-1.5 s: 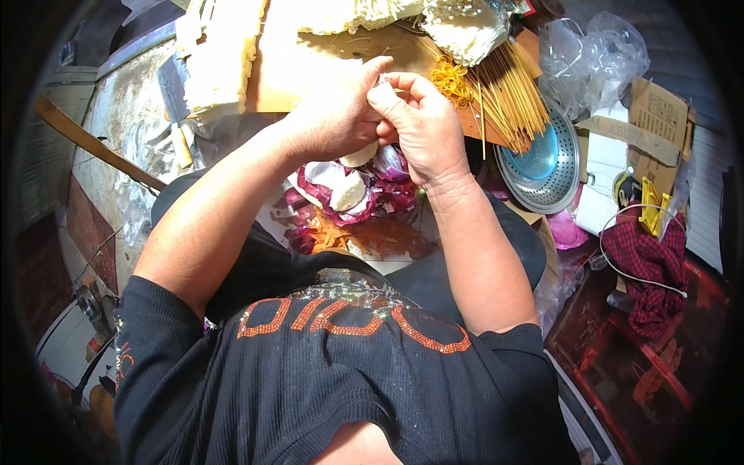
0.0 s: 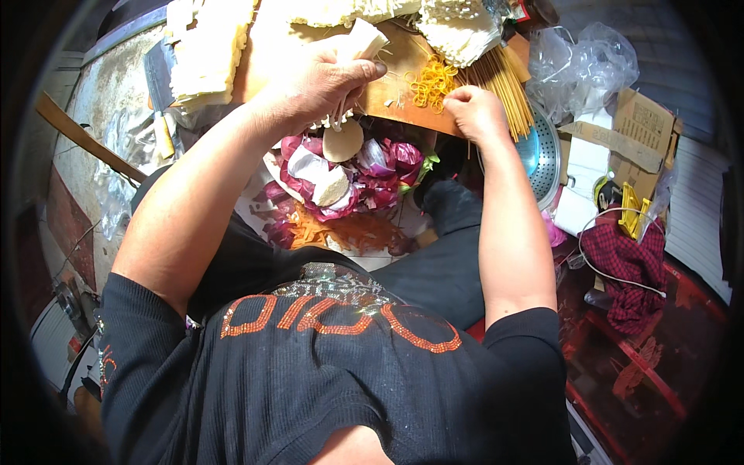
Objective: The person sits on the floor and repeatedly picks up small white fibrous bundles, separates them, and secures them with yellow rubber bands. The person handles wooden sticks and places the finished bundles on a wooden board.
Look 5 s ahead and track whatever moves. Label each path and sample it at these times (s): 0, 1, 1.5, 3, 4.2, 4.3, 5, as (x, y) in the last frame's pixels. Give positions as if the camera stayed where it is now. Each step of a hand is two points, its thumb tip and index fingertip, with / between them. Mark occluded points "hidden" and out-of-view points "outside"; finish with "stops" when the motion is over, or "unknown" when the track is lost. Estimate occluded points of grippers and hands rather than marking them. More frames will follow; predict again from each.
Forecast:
white enoki mushroom bundle: (355, 56) (362, 70) (355, 63) (377, 107) outside outside outside
yellow rubber band: (446, 100) (396, 95) (380, 87) hidden hidden hidden hidden
left hand: (380, 64)/(362, 90) (385, 92)/(373, 102) (363, 87)/(358, 96) (371, 156)/(385, 112) (202, 13)/outside (205, 13)/outside (217, 10)/outside
right hand: (446, 104)/(450, 103) (405, 91)/(403, 91) (423, 76)/(402, 80) (361, 120)/(364, 103) (329, 179)/(330, 158) (329, 180)/(329, 158) (330, 187)/(327, 178)

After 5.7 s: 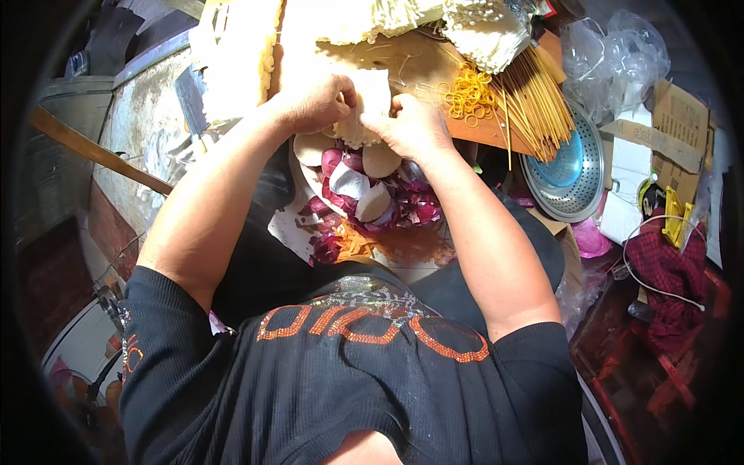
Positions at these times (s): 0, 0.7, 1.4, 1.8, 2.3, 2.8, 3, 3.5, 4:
white enoki mushroom bundle: (367, 105) (375, 106) (424, 77) (402, 116) (381, 91) (404, 118) (405, 118) (408, 117) (403, 131)
left hand: (344, 109)/(348, 104) (345, 118)/(361, 110) (357, 57)/(364, 49) (441, 129)/(450, 104) (403, 101)/(404, 95) (433, 150)/(434, 132) (437, 142)/(441, 120) (410, 160)/(421, 132) (423, 129)/(429, 133)
right hand: (372, 120)/(392, 114) (374, 118)/(380, 120) (432, 95)/(411, 105) (396, 167)/(377, 155) (410, 95)/(417, 78) (420, 115)/(413, 94) (426, 113)/(414, 89) (415, 120)/(410, 89) (422, 124)/(413, 92)

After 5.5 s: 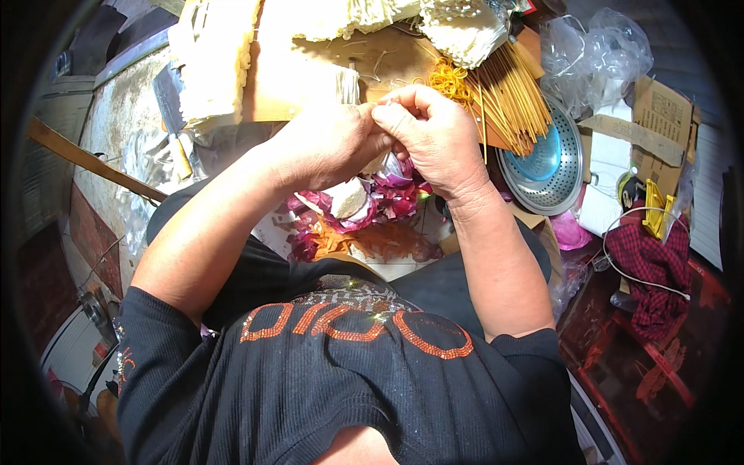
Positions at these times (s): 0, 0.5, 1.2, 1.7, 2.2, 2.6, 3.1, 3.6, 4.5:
white enoki mushroom bundle: (374, 145) (351, 194) (334, 89) (332, 86) (355, 93) (362, 96) (360, 98) (393, 109) (392, 127)
left hand: (387, 146)/(381, 127) (391, 184)/(405, 175) (333, 37)/(355, 57) (332, 38)/(357, 58) (366, 69)/(390, 68) (376, 82)/(396, 70) (376, 87)/(393, 83) (416, 132)/(407, 123) (404, 164)/(401, 122)
right hand: (383, 112)/(383, 112) (374, 142)/(372, 140) (389, 128)/(378, 97) (363, 137)/(360, 119) (390, 95)/(393, 95) (389, 99)/(390, 94) (386, 104)/(380, 94) (398, 108)/(407, 80) (391, 121)/(396, 112)

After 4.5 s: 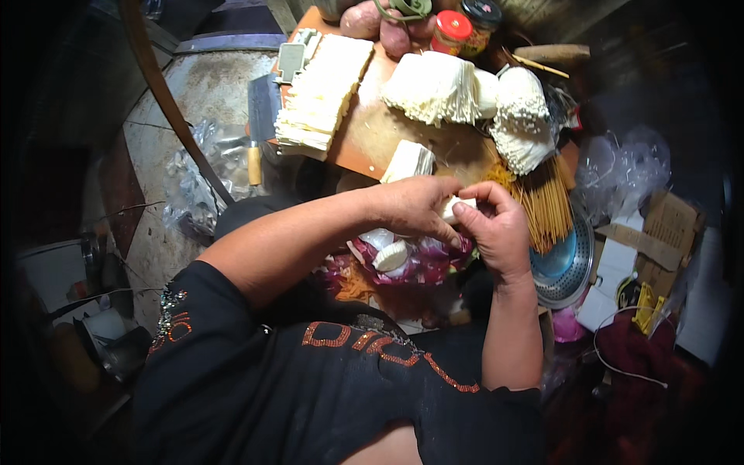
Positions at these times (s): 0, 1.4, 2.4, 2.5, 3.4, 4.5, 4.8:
white enoki mushroom bundle: (456, 210) (427, 155) (431, 148) (439, 156) (431, 143) (450, 201) (452, 200)
yellow rubber band: hidden (494, 187) (478, 174) (465, 182) (448, 182) (438, 199) (435, 198)
left hand: (457, 241)/(461, 207) (462, 143)/(448, 158) (458, 159)/(444, 173) (458, 171)/(446, 180) (437, 162)/(429, 155) (440, 214)/(436, 202) (442, 217)/(437, 194)
right hand: (459, 207)/(463, 200) (499, 188)/(502, 184) (484, 171)/(484, 169) (475, 177)/(473, 174) (467, 203)/(453, 200) (438, 206)/(449, 189) (443, 208)/(449, 195)

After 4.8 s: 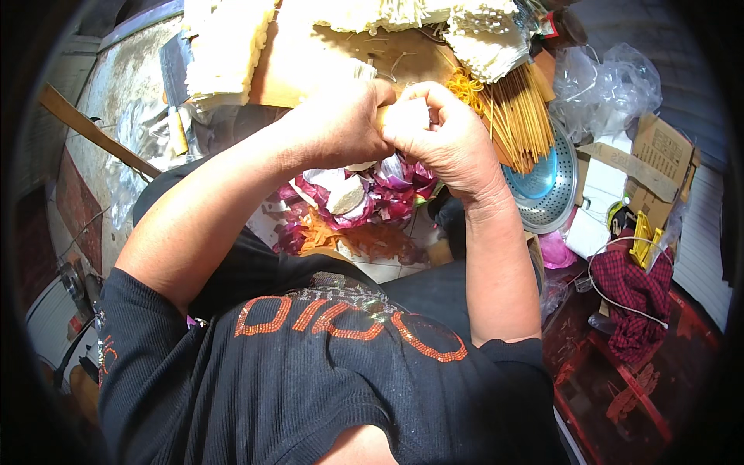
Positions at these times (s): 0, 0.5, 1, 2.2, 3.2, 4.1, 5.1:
white enoki mushroom bundle: (402, 119) (390, 137) outside hidden hidden hidden hidden
white enoki mushroom bundle: (353, 73) (353, 73) (353, 73) (353, 73) (361, 95) (363, 81) (386, 79)
yellow rubber band: (380, 119) (370, 134) hidden hidden hidden hidden hidden
left hand: (394, 142)/(383, 114) (385, 173)/(386, 121) outside (310, 58)/(306, 43) (343, 122)/(359, 107) (349, 129)/(354, 115) (415, 53)/(442, 70)
right hand: (390, 129)/(397, 112) (380, 151)/(378, 124) (384, 155)/(387, 117) (359, 195)/(362, 171) (369, 110)/(384, 110) (361, 89)/(359, 93) (401, 104)/(375, 91)

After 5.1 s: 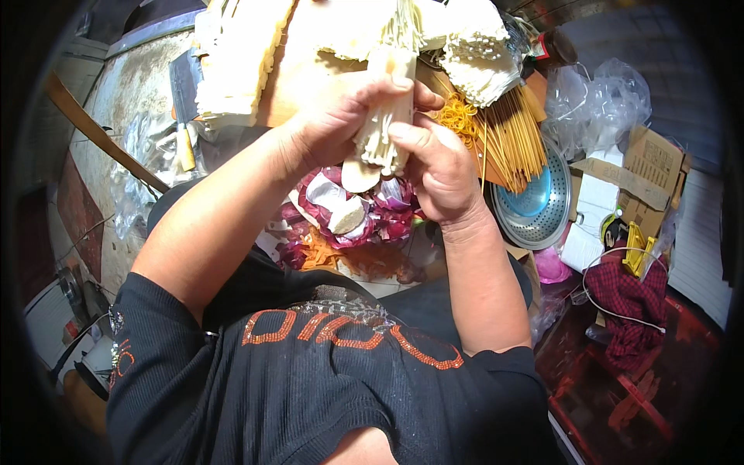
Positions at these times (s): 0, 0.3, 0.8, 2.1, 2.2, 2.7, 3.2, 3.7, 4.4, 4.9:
white enoki mushroom bundle: (387, 110) (383, 117) (385, 110) (310, 68) (314, 67) (361, 90) (372, 93) (374, 95) (384, 98) (373, 89)
single enoki mushroom strand: hidden hidden hidden (372, 113) (373, 112) (400, 114) (418, 100) (396, 123) (401, 125) (408, 114)
left hand: (413, 85)/(438, 99) (406, 82)/(430, 94) (408, 113)/(411, 120) (315, 41)/(334, 52) (323, 41)/(339, 50) (380, 81)/(389, 79) (392, 98)/(400, 91) (391, 118)/(400, 100) (404, 126)/(413, 108) (396, 113)/(398, 97)
right hand: (400, 132)/(377, 119) (398, 127)/(384, 118) (410, 126)/(406, 130) (378, 128)/(386, 129) (374, 132)/(378, 131) (398, 121)/(386, 118) (413, 125)/(396, 127) (407, 118)/(396, 121) (411, 126)/(402, 117) (415, 124)/(405, 120)

